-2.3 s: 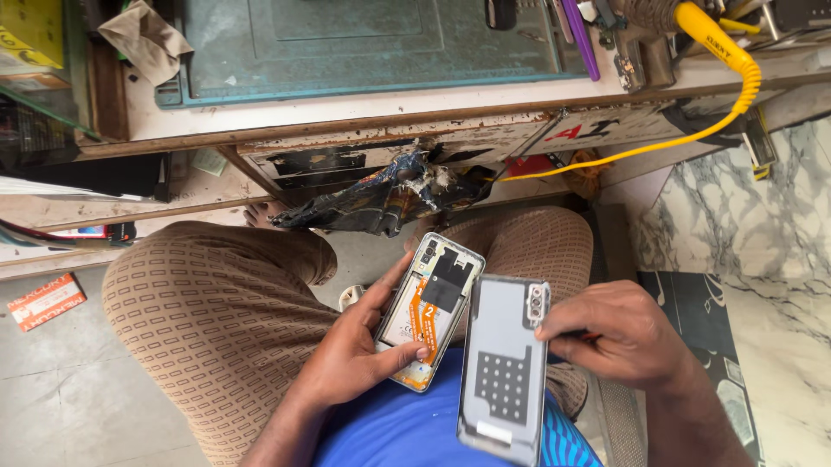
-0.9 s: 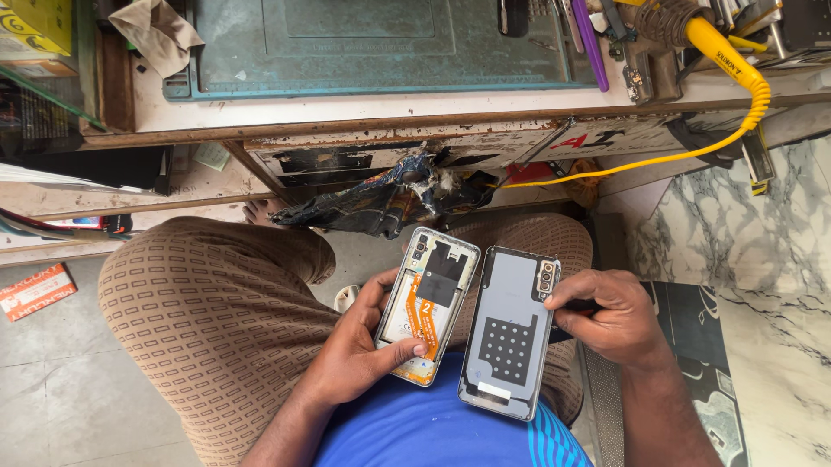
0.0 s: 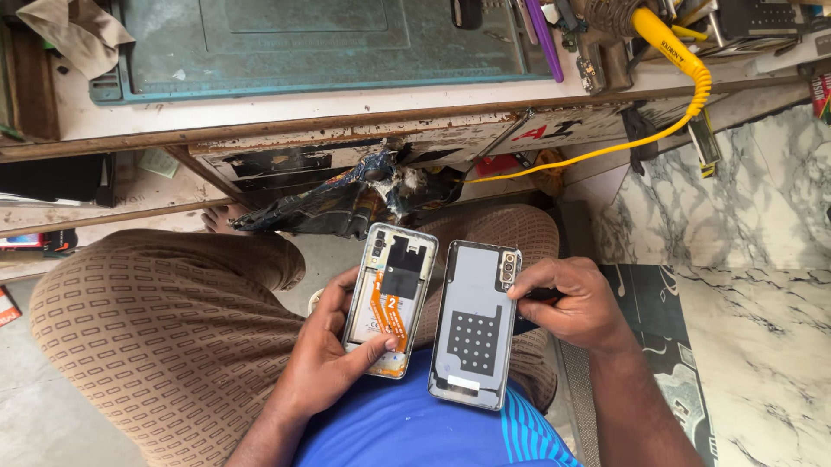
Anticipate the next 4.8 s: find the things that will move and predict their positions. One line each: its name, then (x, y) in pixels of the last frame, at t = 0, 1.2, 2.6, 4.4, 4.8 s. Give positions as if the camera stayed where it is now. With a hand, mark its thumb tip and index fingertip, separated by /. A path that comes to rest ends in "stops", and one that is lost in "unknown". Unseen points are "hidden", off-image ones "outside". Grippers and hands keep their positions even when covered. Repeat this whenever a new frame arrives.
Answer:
opened phone with orange flex cables: (390, 301) (349, 285) (370, 280) (379, 283) (373, 282)
gray phone back cover: (475, 326) (395, 288) outside outside outside
black pry card with orange logo: (530, 314) (461, 265) hidden hidden (495, 18)
left hand: (393, 338)/(367, 268) (372, 322)/(338, 258) (385, 316)/(346, 251) (391, 322)/(356, 253) (382, 317)/(348, 252)
right hand: (518, 305)/(517, 295) (437, 252)/(426, 225) outside unknown

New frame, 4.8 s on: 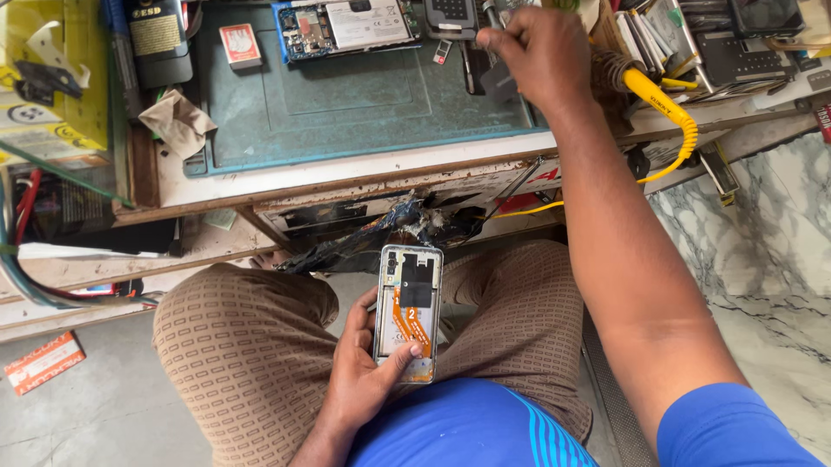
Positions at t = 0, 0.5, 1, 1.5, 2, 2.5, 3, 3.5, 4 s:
opened phone with orange flex cables: (408, 314) (405, 308) (415, 303) (428, 314) (429, 316) (430, 316) (425, 307) (403, 236) (362, 113)
left hand: (417, 346)/(385, 288) (392, 334)/(379, 284) (392, 326)/(388, 284) (403, 332)/(402, 291) (408, 334)/(405, 291) (409, 332)/(408, 292) (405, 329)/(396, 290) (418, 308)/(393, 245) (406, 301)/(406, 264)
right hand: (479, 31)/(509, 40) (464, 236)/(465, 238) (444, 312)/(439, 294) (441, 300)/(441, 272) (449, 293)/(446, 276) (451, 291)/(447, 278) (447, 315)/(437, 287) (429, 298)/(429, 196) (393, 150)/(355, 67)

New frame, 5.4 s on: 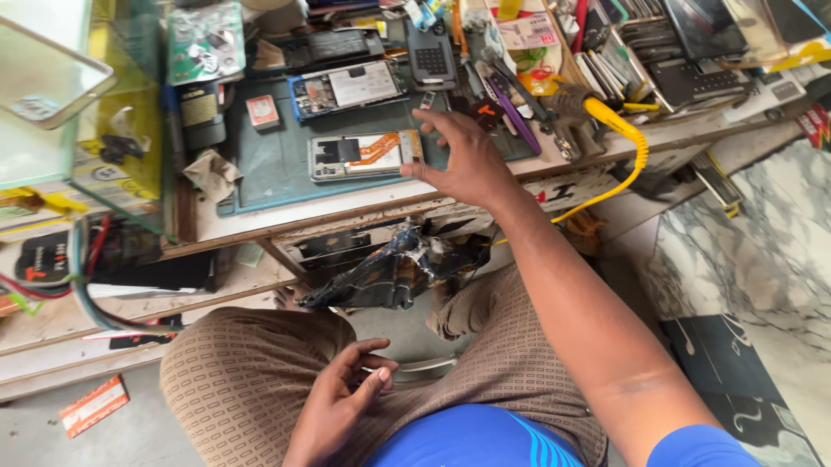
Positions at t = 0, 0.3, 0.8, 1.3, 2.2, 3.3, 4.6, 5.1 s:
opened phone with orange flex cables: (365, 156) (360, 156) (346, 161) stops
gray precision screwdriver: (473, 80) (473, 80) (473, 80) (471, 75) (504, 60) (474, 112) (462, 90) (462, 88)
left hand: (386, 373)/(387, 342) (387, 381)/(388, 349) (385, 384)/(383, 356) (389, 378)/(387, 350) (377, 383)/(371, 360) (411, 294)/(411, 291) (300, 186)/(280, 182) (277, 223)/(263, 218)
right hand: (403, 168)/(415, 110) (392, 170)/(393, 105) (416, 154)/(418, 119) (468, 82)/(474, 75) (477, 44)/(502, 27) (461, 125)/(490, 73) (447, 99)/(479, 36) (447, 100)/(478, 43)

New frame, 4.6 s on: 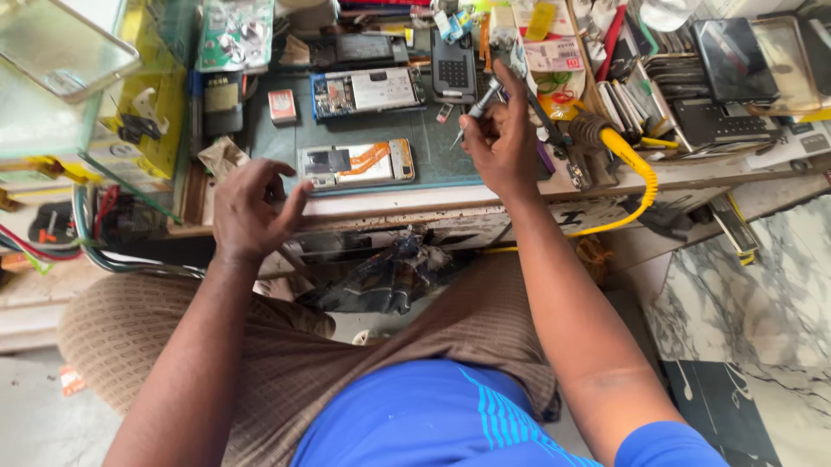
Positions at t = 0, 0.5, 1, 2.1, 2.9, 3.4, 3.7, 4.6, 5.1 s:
opened phone with orange flex cables: (356, 163) (356, 163) (356, 163) (367, 169) (380, 171) stops
gray precision screwdriver: (479, 108) (478, 105) (475, 109) (441, 140) (446, 138) (447, 137) (446, 138) (429, 133) (444, 139)
left hand: (307, 183)/(288, 177) (279, 217)/(266, 211) (110, 217)/(100, 222) (366, 201)/(366, 145) (387, 200)/(377, 139) (334, 151)/(335, 125) (331, 154)/(336, 136) (338, 160)/(339, 136) (340, 163)/(341, 139)
right hand: (463, 115)/(501, 57) (463, 116)/(500, 63) (463, 121)/(499, 73) (444, 168)/(467, 113) (447, 165)/(465, 117) (444, 165)/(464, 118) (438, 164)/(460, 121) (434, 162)/(441, 116) (442, 161)/(457, 115)

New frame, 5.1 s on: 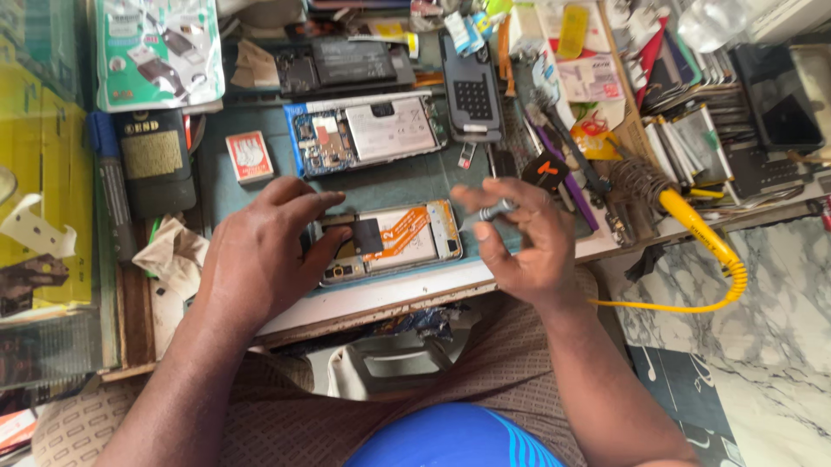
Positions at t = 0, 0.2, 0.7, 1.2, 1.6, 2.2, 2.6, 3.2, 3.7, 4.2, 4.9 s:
gray precision screwdriver: (488, 213) (494, 204) (487, 204) (484, 204) (484, 202) (478, 204) (480, 206) (483, 203) (481, 197) (489, 204) (491, 203)
right hand: (473, 224)/(496, 174) (471, 218)/(499, 167) (495, 208)/(497, 156) (494, 212)/(496, 156) (487, 217)/(484, 169) (490, 215)/(473, 176) (488, 218)/(481, 169) (488, 217)/(481, 179) (469, 219)/(492, 158) (476, 223)/(503, 151) (479, 220)/(507, 147)

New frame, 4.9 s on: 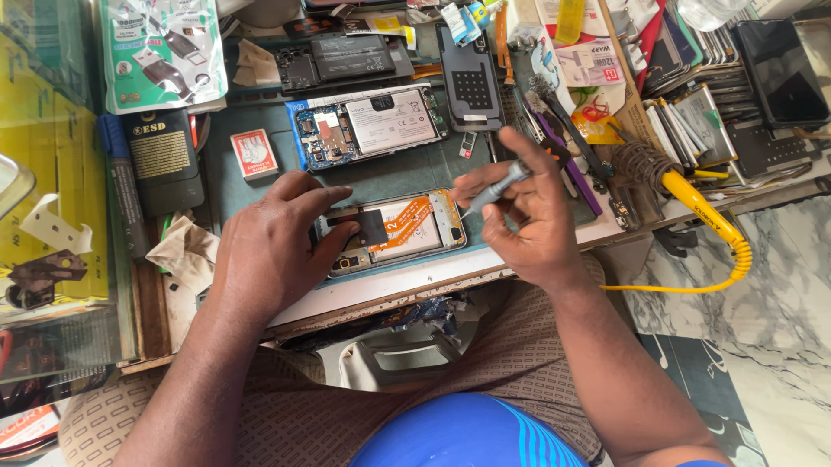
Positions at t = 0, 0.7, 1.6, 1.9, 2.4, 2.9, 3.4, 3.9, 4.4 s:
gray precision screwdriver: (493, 191) (474, 222) (517, 185) (499, 183) (514, 165) (486, 182) (488, 181) (479, 178) (481, 172)
right hand: (483, 208)/(508, 134) (465, 230)/(470, 218) (497, 192)/(512, 190) (481, 188)/(488, 177) (509, 167)/(505, 137) (483, 180)/(491, 135) (466, 191)/(484, 145) (459, 194)/(470, 139) (486, 183)/(475, 126)

